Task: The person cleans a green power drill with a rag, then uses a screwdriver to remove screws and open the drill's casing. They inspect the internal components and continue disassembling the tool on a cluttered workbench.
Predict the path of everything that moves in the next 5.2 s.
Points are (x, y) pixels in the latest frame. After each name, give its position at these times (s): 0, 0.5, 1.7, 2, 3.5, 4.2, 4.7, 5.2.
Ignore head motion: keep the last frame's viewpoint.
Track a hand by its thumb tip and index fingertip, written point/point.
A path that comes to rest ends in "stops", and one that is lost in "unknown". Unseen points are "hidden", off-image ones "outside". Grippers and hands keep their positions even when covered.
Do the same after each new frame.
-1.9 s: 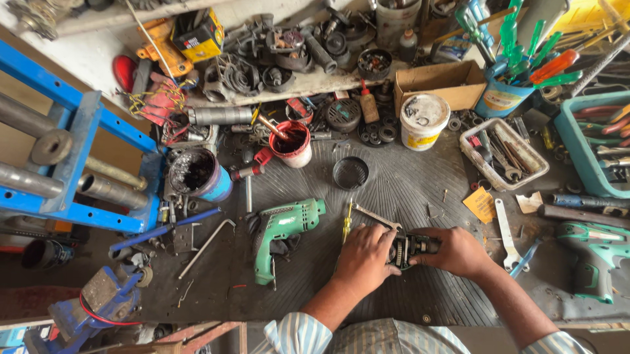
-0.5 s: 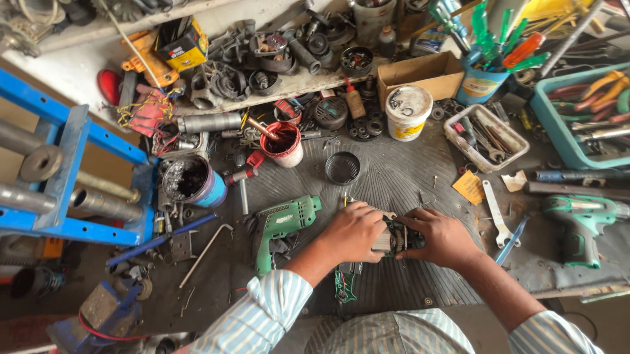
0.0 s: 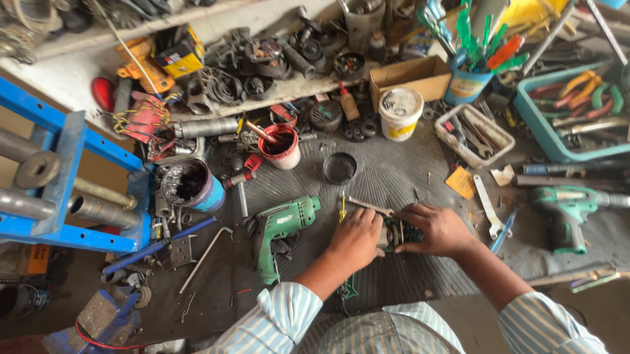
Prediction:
opened green drill with exposed motor and gears: (388, 234) (392, 236) (398, 228) stops
left hand: (382, 252)/(376, 224) (387, 253)/(378, 228) (400, 251)/(394, 205) (399, 250)/(394, 214) (399, 247)/(397, 202) (398, 244)/(389, 210) (399, 246)/(389, 211) (401, 249)/(391, 213)
right hand: (399, 252)/(396, 214) (405, 253)/(401, 217) (407, 248)/(429, 223) (408, 246)/(421, 209) (410, 238)/(416, 205) (411, 234)/(423, 211) (413, 232)/(425, 210) (420, 236)/(426, 215)

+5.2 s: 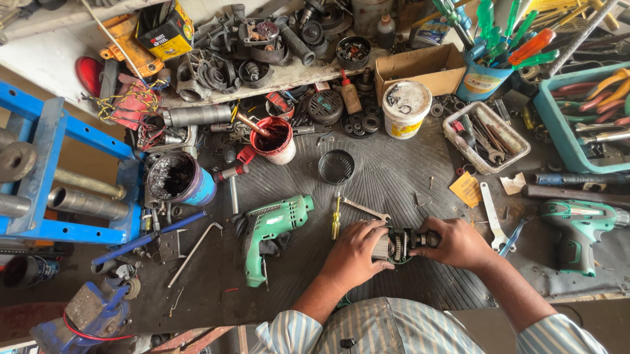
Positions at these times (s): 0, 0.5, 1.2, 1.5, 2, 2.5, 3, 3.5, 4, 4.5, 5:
opened green drill with exposed motor and gears: (389, 245) (387, 247) (373, 251) (366, 254) (366, 257) (365, 258) (368, 255) (369, 253) (370, 254) (372, 254) (374, 251)
black wired trigger switch: hidden hidden (341, 270) (339, 279) (338, 283) (337, 285) (337, 269) (321, 267) (322, 245) (329, 241) (336, 238)
left hand: (392, 269)/(384, 230) (390, 270)/(382, 232) (345, 275)/(324, 252) (355, 287)/(328, 254) (350, 288)/(331, 255) (357, 292)/(329, 261) (352, 267)/(339, 261) (329, 266)/(328, 261) (308, 236)/(315, 235) (342, 240)/(354, 235) (341, 238)/(337, 229)
right hand: (414, 256)/(422, 233) (414, 258)/(418, 231) (379, 272)/(386, 230) (371, 275)/(365, 233) (371, 273)/(366, 241) (371, 275)/(363, 242) (371, 273)/(364, 240) (374, 271)/(366, 238) (374, 271)/(368, 235) stops

